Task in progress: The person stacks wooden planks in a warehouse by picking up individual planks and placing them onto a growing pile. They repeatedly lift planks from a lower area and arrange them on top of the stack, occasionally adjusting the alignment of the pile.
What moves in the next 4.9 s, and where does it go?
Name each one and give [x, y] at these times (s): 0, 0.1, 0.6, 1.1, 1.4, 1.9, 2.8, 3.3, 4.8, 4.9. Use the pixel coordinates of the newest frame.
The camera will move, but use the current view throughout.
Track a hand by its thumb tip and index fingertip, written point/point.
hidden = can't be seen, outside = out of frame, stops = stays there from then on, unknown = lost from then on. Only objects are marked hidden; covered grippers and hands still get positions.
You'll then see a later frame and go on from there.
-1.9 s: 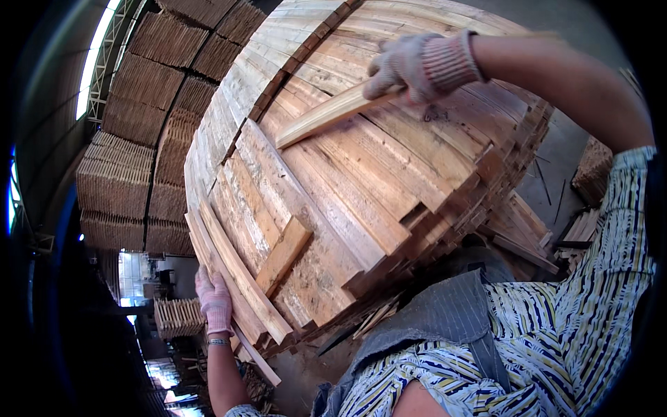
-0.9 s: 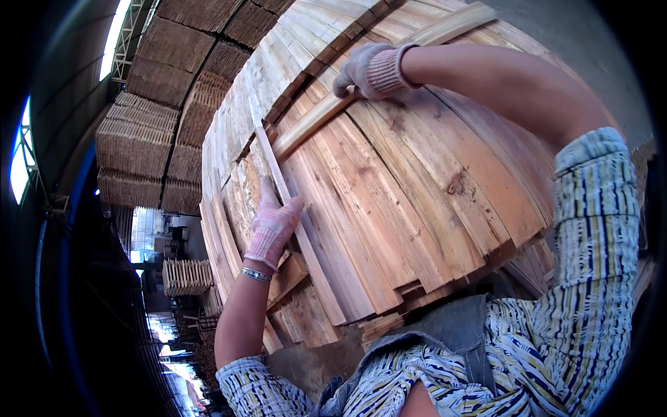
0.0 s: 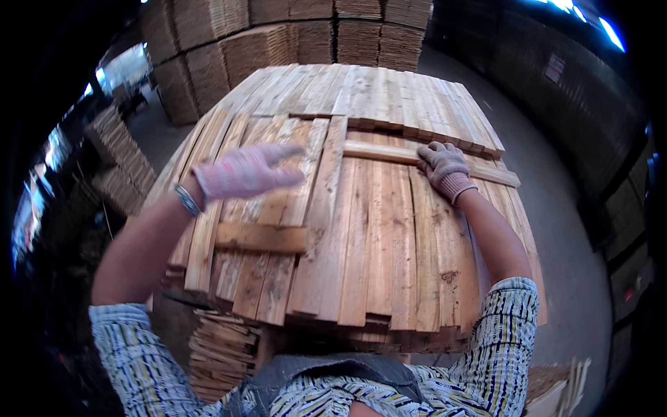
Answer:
narrow pale wooden slat: [432, 160] [432, 158] [459, 159] stops
pair of wooden planks: [212, 208] [212, 208] [212, 208] [212, 208] [216, 208] [325, 187] [360, 234] [346, 248] stops
bunch of wooden planks: [179, 214] [179, 214] [177, 219] [173, 221] [183, 215] [184, 210] [185, 214] [184, 208] [444, 215] [446, 214]
left hand: [301, 179]/[297, 148] [241, 160]/[231, 132] [192, 185]/[178, 165] [193, 180]/[181, 160] [196, 175]/[193, 168] [189, 177]/[192, 166] [186, 182]/[190, 169] [182, 172]/[192, 165] [230, 208]/[231, 180] [234, 209]/[238, 183]
right hand: [421, 164]/[421, 154] [421, 164]/[421, 153] [333, 169]/[335, 160] [209, 173]/[243, 153] [196, 176]/[229, 158] [319, 168]/[349, 145] [360, 235]/[379, 218] [180, 182]/[206, 161] [440, 219]/[468, 207] [443, 219]/[471, 200]

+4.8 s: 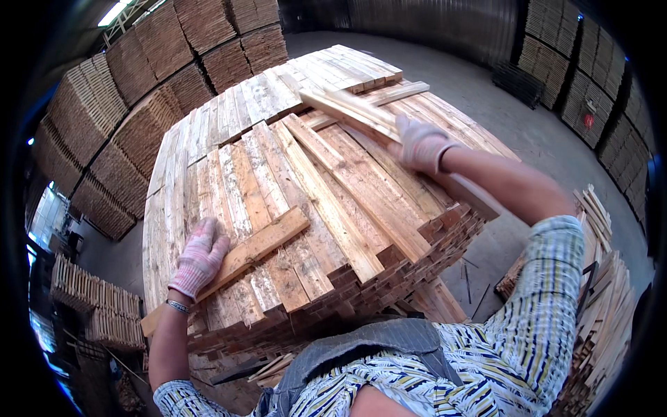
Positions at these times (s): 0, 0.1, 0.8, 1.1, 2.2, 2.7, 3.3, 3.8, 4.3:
orange-brown wooden plank: [240, 261] [240, 261] [240, 261] [240, 261] [233, 259] [302, 166] [400, 162] [407, 160] [407, 160]
bunch of wooden planks: [391, 136] [392, 137] [364, 175] [381, 146] [382, 190] stops
left hand: [225, 241]/[211, 220] [228, 240]/[217, 219] [227, 238]/[220, 220] [232, 239]/[223, 220] [217, 289]/[209, 258] [281, 186]/[274, 144] [276, 220]/[272, 197] [273, 215]/[271, 195] [275, 213]/[272, 193]
right hand: [390, 141]/[405, 122] [393, 142]/[404, 118] [349, 178]/[353, 138] [380, 149]/[375, 125] [328, 152]/[324, 129] [346, 192]/[329, 153] [402, 158]/[404, 147] [440, 239]/[462, 202] [389, 250]/[430, 213]

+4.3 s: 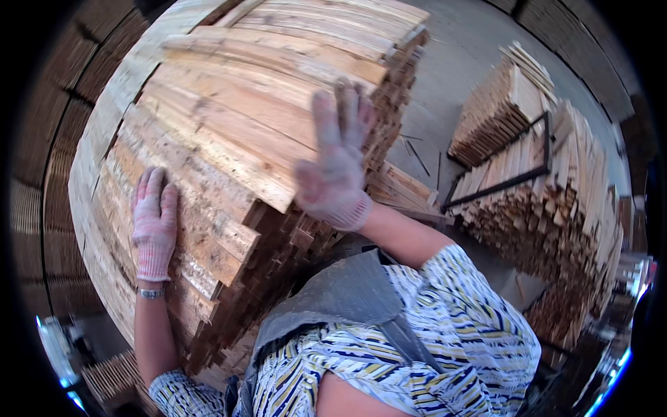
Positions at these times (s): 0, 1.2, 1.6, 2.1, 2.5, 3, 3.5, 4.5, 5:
bundle of pale wooden planks: hidden [408, 212] [408, 212] [408, 212] [408, 212] [408, 212] [403, 217] [401, 216] [420, 241]
left hand: [170, 190]/[159, 172] [154, 190]/[149, 176] [146, 212]/[134, 198] [401, 218]/[387, 205] [400, 225]/[399, 225] [395, 224]/[394, 232] [390, 213]/[392, 225] [394, 205]/[399, 215] [425, 229]/[420, 236]
right hand: [292, 159]/[322, 90] [304, 292]/[296, 283] [403, 227]/[406, 230] [403, 235]/[400, 239] [426, 240]/[424, 248] [423, 195]/[423, 202] [402, 193]/[407, 197] [403, 205]/[404, 211] [431, 237]/[426, 241]

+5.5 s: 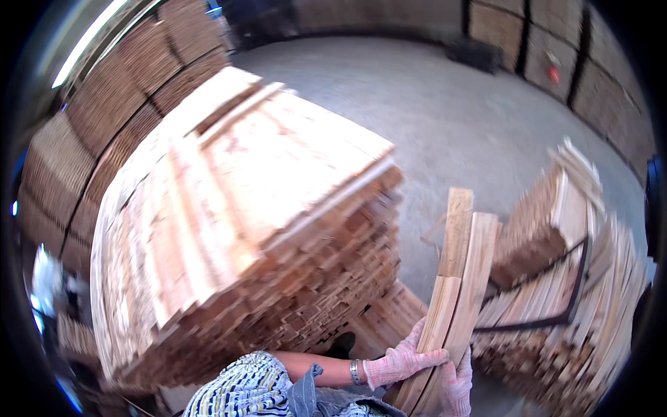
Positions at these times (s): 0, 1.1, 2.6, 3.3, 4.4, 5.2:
bundle of pale wooden planks: [448, 313] [59, 178] [162, 240] [158, 236] [151, 184] [187, 224]
left hand: [443, 354]/[431, 319] [59, 181]/[74, 150] [130, 204]/[156, 200] [116, 219]/[147, 209] [151, 159]/[160, 154] [169, 184]/[187, 187]
right hand: [447, 358]/[458, 337] [97, 200]/[98, 150] [220, 166]/[237, 142] [161, 212]/[171, 202] [140, 203]/[163, 150] [264, 143]/[267, 114]

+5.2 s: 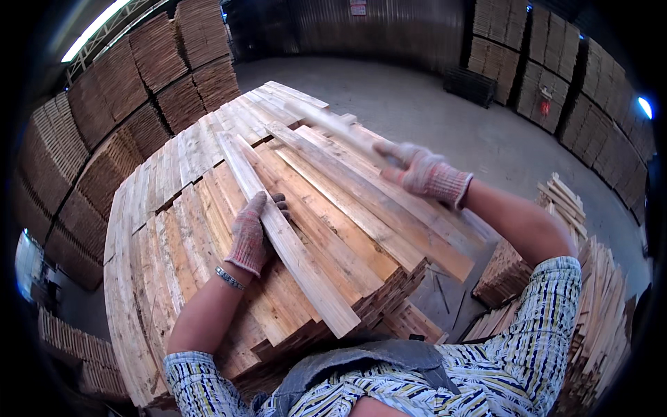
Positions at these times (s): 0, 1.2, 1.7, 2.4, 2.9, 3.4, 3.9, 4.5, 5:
pale wooden plank: [386, 162] [390, 134] [403, 149] [394, 161] [400, 174] [407, 144] [383, 149] [376, 152] [371, 155]
long yellowish wooden plank: hidden [352, 218] [352, 218] [352, 218] [352, 218] [352, 218] [352, 218] [394, 166] [380, 139]
left hand: [261, 191]/[280, 197] [292, 187]/[276, 161] [284, 204]/[268, 184] [285, 205]/[270, 184] [276, 203]/[265, 184] [282, 205]/[270, 184] [287, 203]/[273, 181] [272, 205]/[262, 185] [281, 208]/[267, 186]
right hand: [386, 174]/[379, 149] [385, 140]/[388, 116] [403, 156]/[402, 134] [399, 171]/[399, 154] [399, 169]/[396, 156] [411, 143]/[407, 136] [377, 144]/[380, 134] [382, 167]/[361, 145] [380, 137]/[369, 129]

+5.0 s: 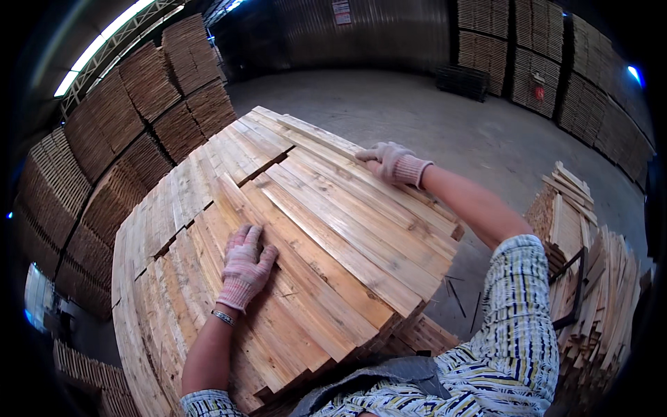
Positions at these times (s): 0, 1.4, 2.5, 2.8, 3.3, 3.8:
long yellowish wooden plank: [370, 164] [409, 177] [388, 170] [390, 169] [376, 161] [359, 181]
left hand: [273, 250]/[256, 228] [262, 243]/[253, 223] [262, 243]/[252, 223] [267, 249]/[255, 226] [271, 250]/[255, 229] [260, 240]/[248, 233]
right hand: [370, 162]/[358, 153] [464, 225]/[486, 198] [398, 178]/[393, 166] [393, 175]/[395, 169] [390, 172]/[388, 164] [401, 210]/[377, 181]

